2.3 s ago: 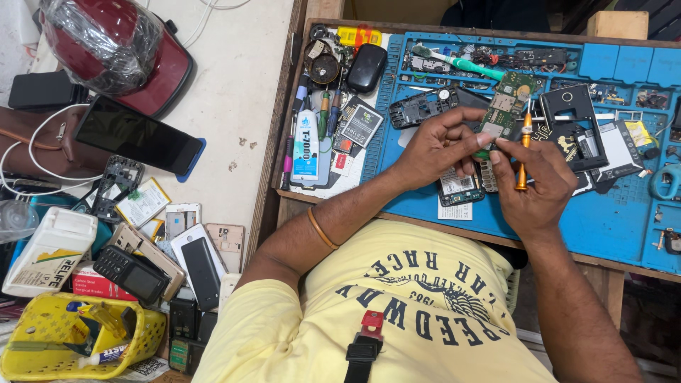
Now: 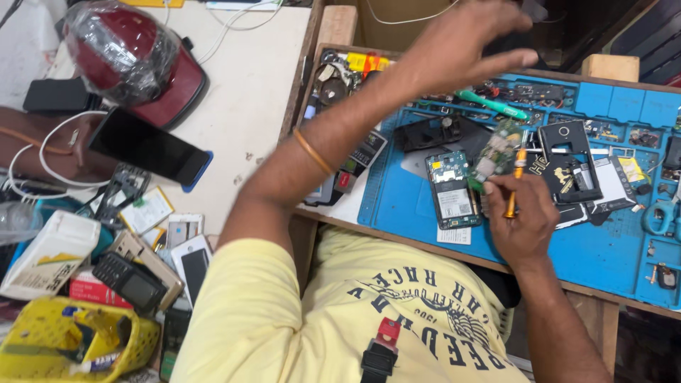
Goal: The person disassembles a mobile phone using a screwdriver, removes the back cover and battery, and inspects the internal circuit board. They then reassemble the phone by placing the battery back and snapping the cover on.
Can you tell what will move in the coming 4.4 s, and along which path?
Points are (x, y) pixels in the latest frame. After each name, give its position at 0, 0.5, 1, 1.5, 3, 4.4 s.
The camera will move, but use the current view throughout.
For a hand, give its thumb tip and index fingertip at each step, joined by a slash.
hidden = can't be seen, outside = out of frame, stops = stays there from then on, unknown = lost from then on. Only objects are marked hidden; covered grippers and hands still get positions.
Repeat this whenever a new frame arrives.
green phone circuit board with screen: (496, 153) (484, 153) (461, 142) (474, 142) (492, 149) (471, 140)
orange screwdriver: (517, 173) (501, 176) (528, 167) (520, 162) (521, 167) (549, 154)
right hand: (488, 183)/(497, 179) (473, 188)/(482, 181) (494, 178)/(506, 172) (485, 181)/(500, 162) (489, 182)/(496, 170) (506, 179)/(518, 161)

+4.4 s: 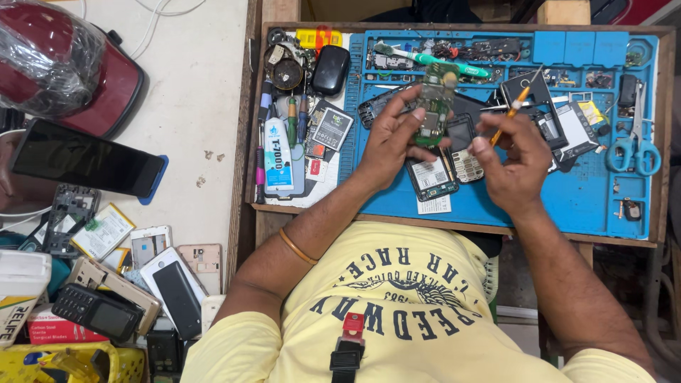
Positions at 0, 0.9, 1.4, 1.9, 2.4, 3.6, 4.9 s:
green phone circuit board with screen: (434, 105) (432, 106) (442, 113) (435, 110) (441, 116) stops
orange screwdriver: (514, 109) (500, 141) (491, 139) (503, 135) (498, 137) (513, 134) (506, 130)
left hand: (418, 113)/(424, 86) (425, 120)/(419, 91) (437, 133)/(432, 97) (431, 129)/(428, 97) (435, 134)/(433, 102) (435, 133)/(438, 107) (433, 131)/(434, 98)
right hand: (475, 141)/(484, 120) (493, 144)/(483, 134) (491, 143)/(485, 126) (503, 138)/(495, 123) (501, 144)/(494, 126) (529, 135)/(507, 132) (520, 128)/(500, 127)

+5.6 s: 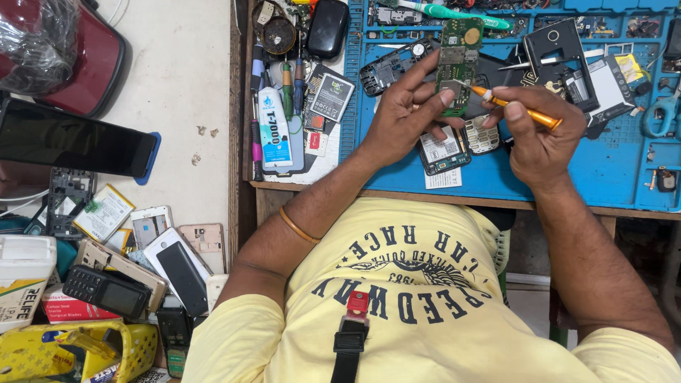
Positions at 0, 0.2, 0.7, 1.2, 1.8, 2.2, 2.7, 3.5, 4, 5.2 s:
green phone circuit board with screen: (458, 67) (460, 68) (458, 70) (460, 70) (461, 69) (462, 74) (445, 61) (449, 73) (449, 92) (443, 88)
orange screwdriver: (509, 105) (509, 99) (506, 105) (504, 103) (493, 116) (482, 120) (507, 109) (502, 117) (520, 108) (524, 102)
left hand: (445, 98)/(440, 48) (446, 99)/(443, 49) (445, 99)/(442, 50) (445, 100)/(442, 51) (448, 103)/(442, 53) (449, 105)/(445, 56) (437, 90)/(431, 45) (438, 88)/(442, 57) (449, 97)/(451, 78) (442, 94)/(447, 80)
right hand: (511, 105)/(499, 95) (511, 106)/(500, 92) (509, 107)/(497, 97) (507, 105)/(496, 94) (490, 118)/(487, 103) (475, 121)/(473, 109) (502, 112)/(497, 96) (498, 122)/(494, 105) (523, 116)/(516, 92) (529, 108)/(520, 89)

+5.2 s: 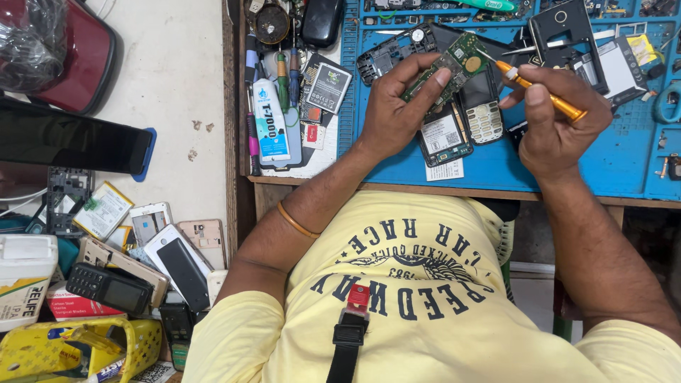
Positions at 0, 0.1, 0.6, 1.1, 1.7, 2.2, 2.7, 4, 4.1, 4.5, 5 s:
orange screwdriver: (531, 86) (532, 85) (533, 86) (528, 86) (519, 95) (526, 91) (530, 86) (531, 91) (525, 96) (531, 103) (524, 103)
left hand: (443, 80)/(448, 64) (444, 80)/(449, 65) (444, 79)/(449, 67) (451, 88)/(457, 75) (446, 82)/(450, 68) (446, 83)/(450, 70) (439, 76)/(445, 64) (440, 77)/(445, 59) (440, 77)/(446, 58) (434, 76)/(442, 59) (443, 83)/(446, 66)
right hand: (536, 93)/(527, 72) (537, 90)/(528, 70) (542, 87)/(526, 74) (534, 92)/(523, 72) (520, 95)/(507, 87) (527, 92)/(515, 79) (528, 90)/(520, 73) (533, 92)/(520, 78) (528, 96)/(516, 80) (535, 94)/(518, 92) (530, 99)/(515, 93)

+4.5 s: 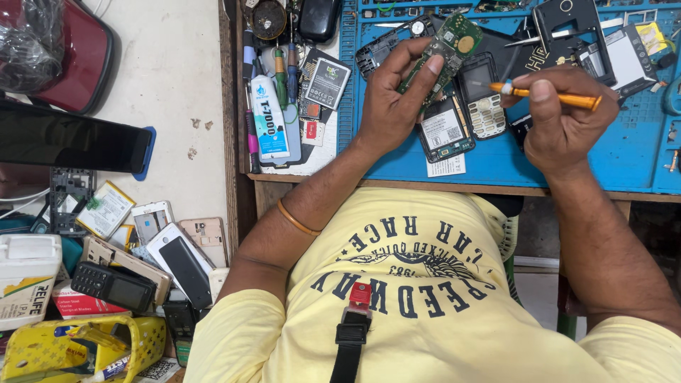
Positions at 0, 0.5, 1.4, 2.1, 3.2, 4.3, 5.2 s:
green phone circuit board with screen: (441, 60) (448, 68) (437, 60) (438, 60) (444, 58) (443, 62) (476, 92)
orange screwdriver: (536, 95) (529, 94) (480, 110) (483, 106) (497, 98) (499, 99) (509, 65)
left hand: (435, 68)/(443, 50) (445, 75)/(448, 57) (436, 63)/(437, 46) (437, 63)/(440, 47) (439, 67)/(442, 44) (445, 69)/(444, 49) (463, 112)/(470, 93)
right hand: (541, 85)/(523, 84) (535, 90)/(520, 85) (469, 114)/(474, 99) (468, 112)/(473, 97) (480, 104)/(485, 89) (490, 97)/(491, 92) (514, 81)/(495, 84)

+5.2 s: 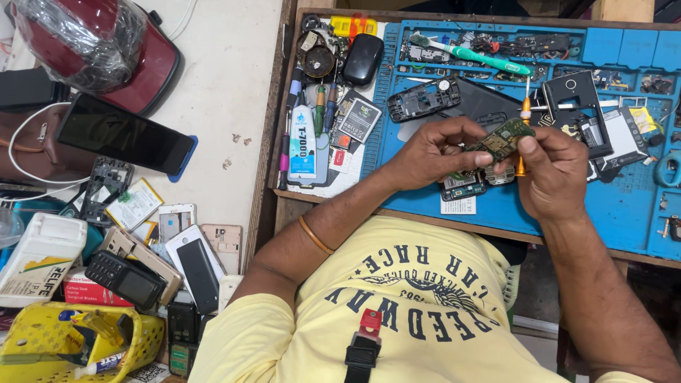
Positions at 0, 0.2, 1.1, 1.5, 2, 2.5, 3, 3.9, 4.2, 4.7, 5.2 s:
green phone circuit board with screen: (494, 147) (497, 148) (491, 130) (492, 140) (491, 141) (484, 130) (490, 127) (480, 129) (483, 149) stops
orange screwdriver: (524, 128) (527, 128) (537, 119) (540, 114) (527, 114) (509, 125) (516, 122) (515, 138) (550, 131) (536, 138) (537, 136)
left hand: (482, 161)/(489, 147) (480, 159)/(490, 145) (485, 156)/(492, 135) (489, 152)/(493, 128) (481, 147)/(488, 105) (474, 131)/(472, 99) (478, 134)/(485, 115) (481, 148)/(489, 107) (477, 149)/(499, 122) (474, 146)/(501, 130) (471, 136)/(503, 141)
right hand: (528, 141)/(511, 143) (533, 142)/(513, 144) (536, 136)/(521, 118) (526, 131)/(522, 121) (507, 142)/(505, 131) (493, 152)/(494, 140) (499, 151)/(499, 139) (479, 161)/(493, 143) (483, 158)/(519, 130) (491, 152)/(510, 144) (498, 150)/(511, 145)

